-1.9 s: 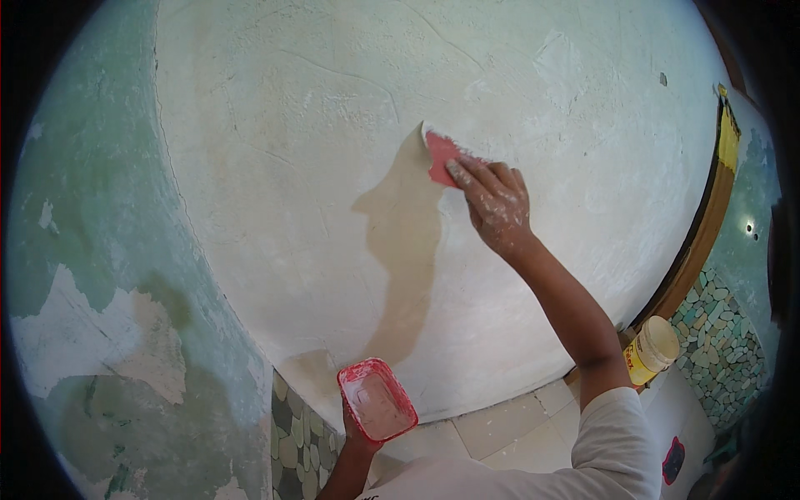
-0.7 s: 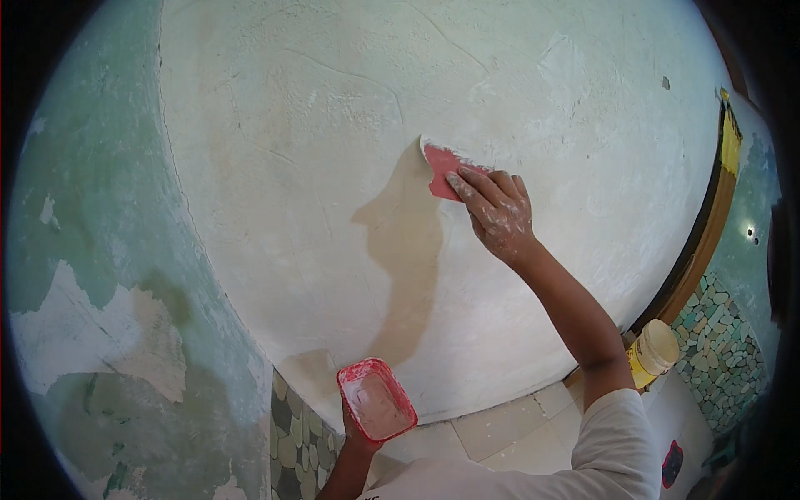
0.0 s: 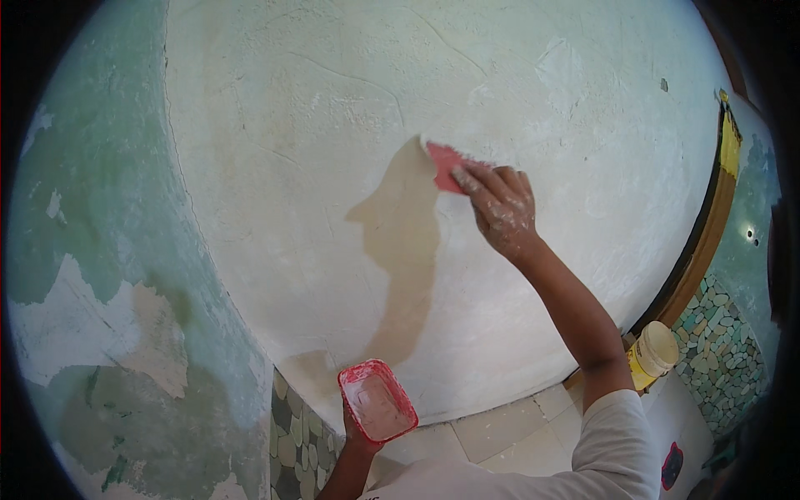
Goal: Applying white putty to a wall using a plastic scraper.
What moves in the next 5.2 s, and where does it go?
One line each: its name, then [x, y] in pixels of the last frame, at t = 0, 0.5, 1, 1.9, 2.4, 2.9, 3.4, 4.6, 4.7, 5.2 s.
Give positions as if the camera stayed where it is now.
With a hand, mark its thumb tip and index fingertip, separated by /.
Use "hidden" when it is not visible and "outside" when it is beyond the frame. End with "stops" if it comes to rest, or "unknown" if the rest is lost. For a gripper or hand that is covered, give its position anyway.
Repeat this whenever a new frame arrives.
red plastic scraper: [451, 167] [441, 144] [420, 128] [425, 150] [459, 332] [483, 372] [559, 396] [647, 454] [645, 461] [651, 456]
red plastic putty tub: [378, 401] [377, 403] [377, 403] [375, 405] [378, 409] [405, 414] [472, 431] [569, 468] [571, 470] [601, 458]
left hand: [349, 393]/[374, 378] [349, 393]/[372, 379] [345, 393]/[372, 379] [348, 397]/[372, 382] [350, 400]/[374, 387] [384, 401]/[409, 389] [443, 414]/[476, 404] [543, 443]/[574, 435] [549, 442]/[574, 435] [592, 423]/[607, 424]
right hand: [475, 191]/[458, 169] [472, 168]/[451, 147] [443, 157]/[421, 134] [452, 184]/[437, 164] [469, 338]/[469, 330] [497, 375]/[494, 370] [571, 399]/[567, 394] [659, 457]/[660, 444] [656, 464]/[658, 452] [650, 469]/[660, 454]

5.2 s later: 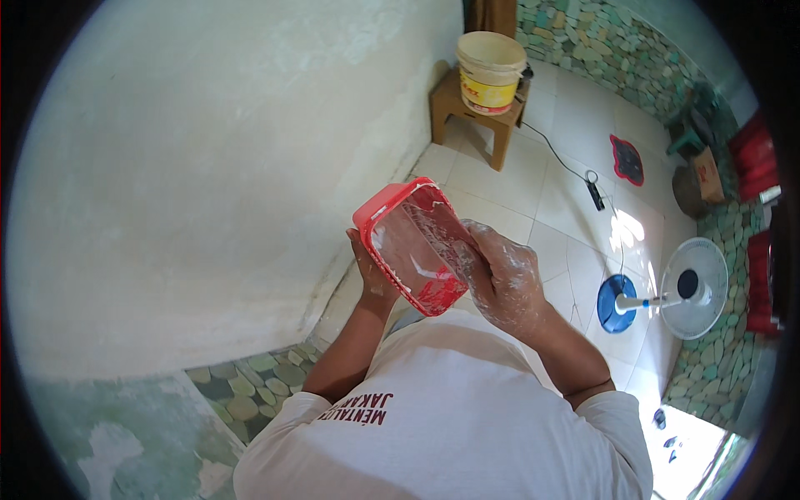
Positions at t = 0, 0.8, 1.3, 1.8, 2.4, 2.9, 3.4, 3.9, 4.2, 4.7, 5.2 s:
red plastic scraper: [440, 235] [480, 104] [529, 71] [527, 63] [468, 33] [447, 27] [438, 25] outside outside outside outside
red plastic putty tub: [410, 246] [451, 150] [498, 115] [492, 99] [432, 53] [404, 82] [392, 108] [395, 96] [393, 109] [392, 100] [384, 115]
left hand: [340, 226]/[389, 200] [401, 109]/[436, 110] [451, 81]/[484, 81] [450, 73]/[472, 76] [398, 45]/[417, 47] [373, 80]/[388, 72] [369, 109]/[379, 97] [383, 98]/[385, 87] [390, 108]/[381, 104] [399, 97]/[377, 98] [382, 116]/[374, 108]
right hand: [465, 251]/[459, 224] [504, 124]/[494, 105] [548, 84]/[540, 73] [538, 65]/[531, 60] [475, 25]/[464, 30] [460, 18]/[449, 21] [451, 19]/[439, 20] outside outside outside outside

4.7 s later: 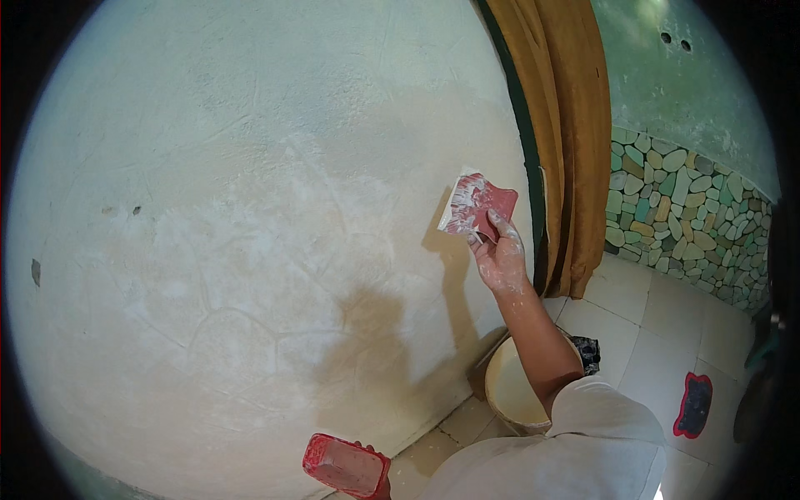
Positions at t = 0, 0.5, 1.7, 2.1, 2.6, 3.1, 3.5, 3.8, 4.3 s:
red plastic scraper: [476, 206] [497, 181] [461, 98] [446, 122] [461, 85] [448, 117] [469, 139] [460, 132] [480, 138]
left hand: [350, 472]/[335, 449] [341, 464]/[343, 441] [390, 455]/[359, 444] [352, 462]/[357, 445] [347, 463]/[352, 443] [379, 462]/[363, 449] [354, 463]/[349, 439] [356, 468]/[353, 442] [359, 468]/[354, 445]
right hand: [492, 211]/[488, 202] [509, 188]/[509, 179] [466, 124]/[464, 101] [458, 148]/[447, 123] [475, 111]/[467, 86] [469, 134]/[458, 118] [486, 158]/[474, 139] [476, 155]/[466, 129] [493, 158]/[485, 134]

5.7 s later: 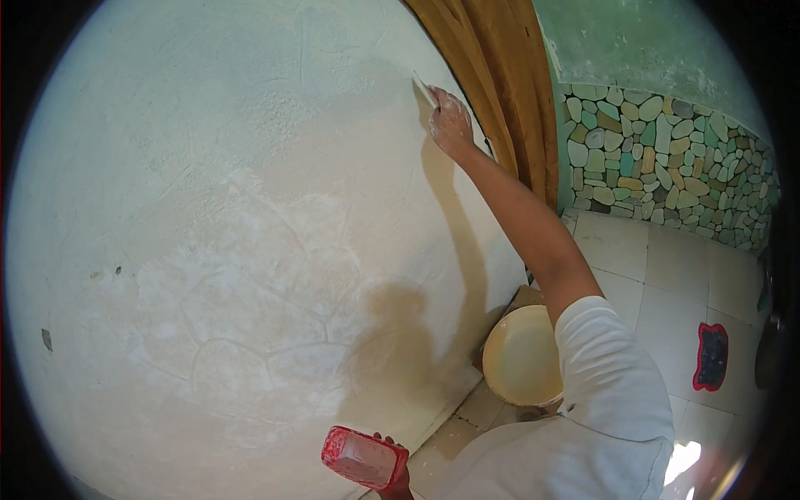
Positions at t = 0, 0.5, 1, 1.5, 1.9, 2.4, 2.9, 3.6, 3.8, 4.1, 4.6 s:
red plastic scraper: [426, 92] [352, 126] [387, 118] [399, 105] [423, 101] [421, 123] [432, 122] [373, 126] [423, 95] [372, 114] [357, 366]
left hand: [355, 465]/[361, 440] [354, 464]/[359, 438] [354, 470]/[360, 442] [355, 468]/[357, 444] [357, 464]/[360, 439] [352, 468]/[357, 442] [360, 465]/[356, 444] [360, 462]/[359, 439] [364, 467]/[361, 443] [370, 457]/[359, 439] [353, 476]/[353, 446]
right hand: [434, 115]/[425, 92] [364, 144]/[361, 124] [391, 125]/[386, 114] [407, 124]/[402, 107] [435, 117]/[427, 98] [438, 144]/[426, 120] [449, 138]/[439, 117] [394, 133]/[384, 118] [430, 102]/[423, 84] [377, 139]/[373, 119] [368, 359]/[360, 351]

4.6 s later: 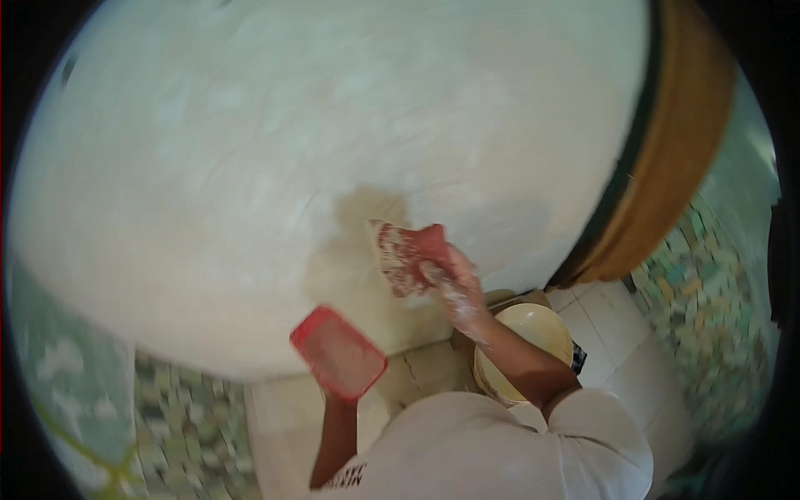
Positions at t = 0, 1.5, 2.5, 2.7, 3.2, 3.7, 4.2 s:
red plastic scraper: [410, 257] [347, 324] [344, 340] [347, 327] [370, 316] [426, 324] [435, 333]
red plastic putty tub: [339, 352] [346, 339] [334, 331] [327, 318] [347, 322] [387, 310] [378, 314]
left hand: [310, 363]/[330, 332] [286, 328]/[322, 306] [281, 318]/[321, 296] [281, 313]/[318, 294] [321, 302]/[357, 291] [352, 289]/[386, 280] [339, 293]/[382, 277]
right hand: [428, 258]/[422, 244] [365, 334]/[354, 318] [353, 341]/[348, 325] [361, 319]/[359, 312] [395, 312]/[386, 304] [447, 325]/[445, 315] [451, 331]/[451, 324]

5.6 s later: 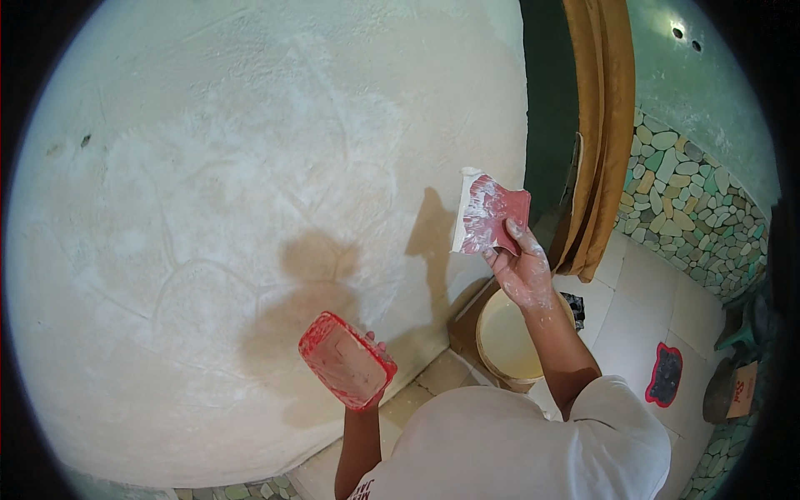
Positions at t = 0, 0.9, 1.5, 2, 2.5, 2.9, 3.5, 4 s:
red plastic scraper: [490, 215] [446, 108] [420, 59] [453, 40] [419, 50] [422, 7] [424, 75] [405, 17]
right hand: [513, 220]/[502, 207] [461, 131]/[444, 103] [450, 78]/[428, 57] [468, 64]/[453, 38] [454, 71]/[426, 48] [451, 26]/[430, 4] [455, 86]/[428, 70] [442, 32]/[413, 12]

